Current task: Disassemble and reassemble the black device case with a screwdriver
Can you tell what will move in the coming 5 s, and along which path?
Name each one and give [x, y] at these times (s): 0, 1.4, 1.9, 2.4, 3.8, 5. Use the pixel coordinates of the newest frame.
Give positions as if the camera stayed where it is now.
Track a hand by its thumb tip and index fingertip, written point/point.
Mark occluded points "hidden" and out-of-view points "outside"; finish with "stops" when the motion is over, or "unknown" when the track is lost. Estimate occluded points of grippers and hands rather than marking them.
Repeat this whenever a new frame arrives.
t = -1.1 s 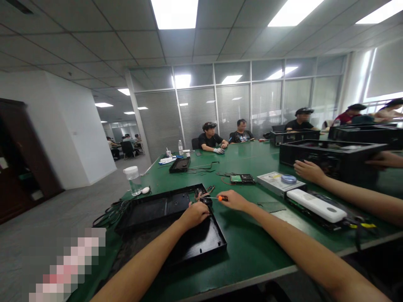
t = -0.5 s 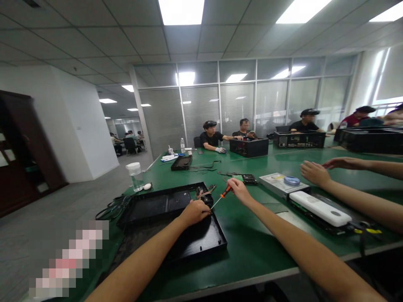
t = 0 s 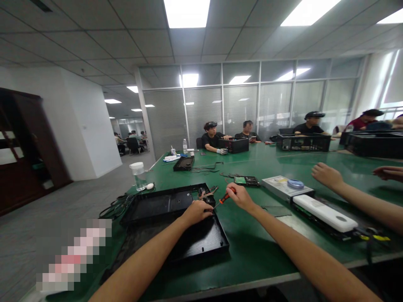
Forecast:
orange-handled screwdriver: [222, 200] [213, 199] [214, 199] hidden [236, 190] hidden
black case half with ribbon cables: [167, 208] [167, 208] [167, 208] [167, 208] [167, 208] [173, 226]
left hand: [212, 215]/[215, 212] [212, 215]/[212, 214] [212, 215]/[212, 213] [211, 214]/[213, 217] [210, 215]/[208, 212] [182, 254]/[188, 249]
right hand: [227, 191]/[227, 193] [210, 193]/[214, 190] [210, 189]/[218, 190] unknown

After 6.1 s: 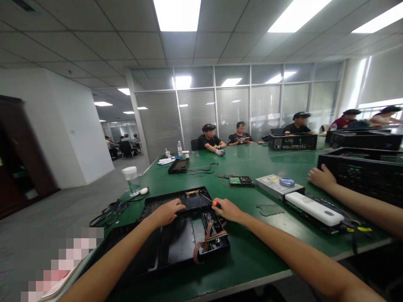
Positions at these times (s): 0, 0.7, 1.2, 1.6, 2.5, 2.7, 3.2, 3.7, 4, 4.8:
orange-handled screwdriver: [214, 203] [218, 201] [221, 199] [221, 197] [219, 202] [219, 201] [215, 203] [203, 197] stops
left hand: [177, 216]/[185, 212] [196, 210]/[198, 210] [204, 214]/[207, 216] stops
right hand: [214, 208]/[214, 208] [216, 205]/[218, 209] [219, 203]/[221, 207] [221, 201]/[222, 202] [223, 196]/[224, 198] [223, 196]/[224, 199] [218, 198]/[220, 199] [201, 194]/[203, 192] stops

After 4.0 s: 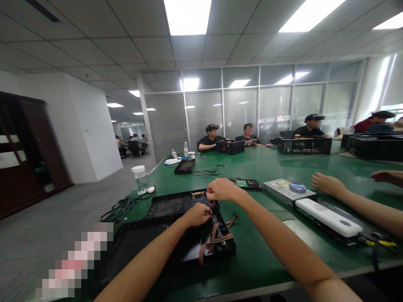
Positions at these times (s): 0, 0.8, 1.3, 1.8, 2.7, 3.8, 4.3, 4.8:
orange-handled screwdriver: [211, 200] [211, 200] [212, 200] [216, 204] [230, 219] hidden [231, 207] [226, 204]
black case half with ribbon cables: [169, 242] [169, 242] [169, 242] [169, 242] [169, 243] [171, 203] [168, 210] [168, 210]
black case half with small gold board: [181, 206] [181, 206] [181, 206] [181, 206] [181, 206] [172, 216] [176, 245] [174, 247]
left hand: [207, 216]/[212, 218] [207, 216]/[212, 219] [208, 216]/[212, 218] [207, 217]/[210, 219] [191, 213]/[183, 215] [178, 240]/[179, 237] [176, 281]/[180, 272] [211, 226]/[215, 220]
right hand: [210, 195]/[211, 195] [208, 194]/[211, 194] [209, 186]/[215, 189] [217, 193]/[224, 196] [225, 224]/[229, 231] [216, 212]/[214, 210] [232, 205]/[228, 204] [223, 207]/[225, 209]

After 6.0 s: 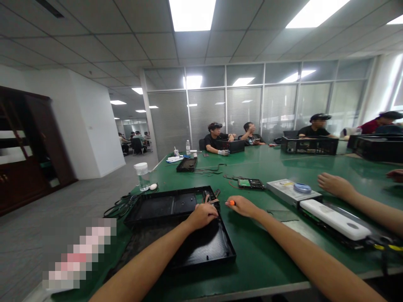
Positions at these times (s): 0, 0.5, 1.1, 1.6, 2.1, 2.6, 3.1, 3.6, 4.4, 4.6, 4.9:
orange-handled screwdriver: [232, 202] [232, 201] [234, 201] [231, 196] [232, 202] [229, 204] [228, 205] [225, 208] [235, 202] [237, 190] [237, 184]
left hand: [217, 217]/[219, 220] [218, 215]/[221, 217] [220, 219]/[221, 222] [220, 221]/[220, 221] [218, 221]/[222, 219] [219, 221]/[221, 218] [219, 221]/[221, 219] [219, 222]/[220, 219] [218, 221]/[220, 219] [217, 222]/[220, 223] [217, 226]/[219, 228]
right hand: [227, 204]/[229, 208] [228, 203]/[230, 207] [229, 203]/[231, 206] [234, 204]/[234, 200] [235, 189]/[238, 194] [233, 195]/[233, 198] [232, 194]/[235, 198] [228, 194]/[231, 199] [240, 186]/[241, 195] [246, 184]/[245, 192] [236, 194]/[238, 194]

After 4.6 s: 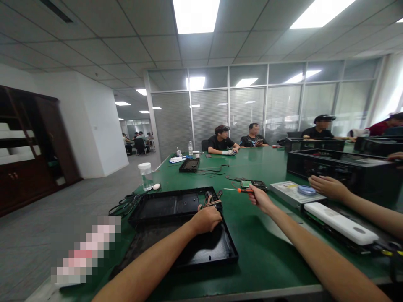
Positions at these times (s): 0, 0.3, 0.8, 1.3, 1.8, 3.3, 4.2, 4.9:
orange-handled screwdriver: [240, 190] [240, 184] [235, 241] [246, 272] hidden [224, 205] [227, 201] [226, 197]
black case half with ribbon cables: [174, 207] [174, 207] [174, 207] [175, 206] [176, 222] [175, 238] stops
black case half with small gold board: [180, 244] [180, 244] [181, 245] [183, 243] [186, 202] stops
left hand: [220, 222]/[222, 223] [219, 225]/[221, 228] [204, 209]/[205, 203] [187, 213]/[188, 209] [191, 239]/[191, 236] [195, 214]/[194, 215] [215, 212]/[218, 214] [215, 213]/[217, 215]
right hand: [249, 185]/[248, 193] [238, 194]/[241, 195] [230, 241]/[231, 240] [243, 260]/[245, 262] [229, 210]/[223, 196] [223, 209]/[227, 215] [227, 204]/[232, 210] [234, 206]/[232, 200]

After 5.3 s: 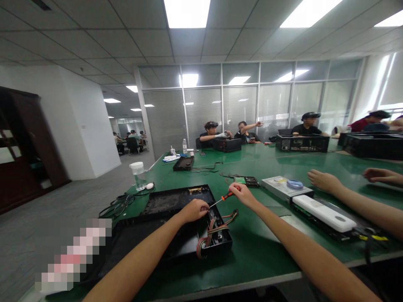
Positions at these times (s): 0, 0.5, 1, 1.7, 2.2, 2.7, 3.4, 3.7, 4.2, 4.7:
orange-handled screwdriver: [224, 198] [221, 202] [217, 200] [211, 197] [225, 192] [234, 183] [238, 260] [222, 223] [232, 206] [231, 197]
black case half with ribbon cables: [166, 239] [166, 239] [166, 239] [166, 239] [166, 239] [166, 239] [172, 244] [176, 223] [170, 205] [170, 205]
black case half with small gold board: [178, 201] [178, 201] [178, 201] [178, 201] [178, 201] [178, 201] [180, 199] [176, 194] [171, 242] [172, 243]
left hand: [206, 213]/[209, 212] [206, 213]/[209, 213] [206, 212]/[209, 212] [207, 213]/[209, 214] [207, 210]/[210, 212] [187, 218]/[187, 219] [181, 210]/[184, 209] [181, 209]/[184, 207] [174, 269]/[175, 268] [205, 222]/[209, 218]
right hand: [230, 188]/[230, 193] [228, 193]/[228, 197] [221, 194]/[219, 191] [210, 185]/[216, 188] [233, 183]/[232, 189] [226, 194]/[227, 194] [247, 259]/[237, 258] [225, 226]/[220, 225] [235, 203]/[227, 200] [228, 200]/[228, 202]

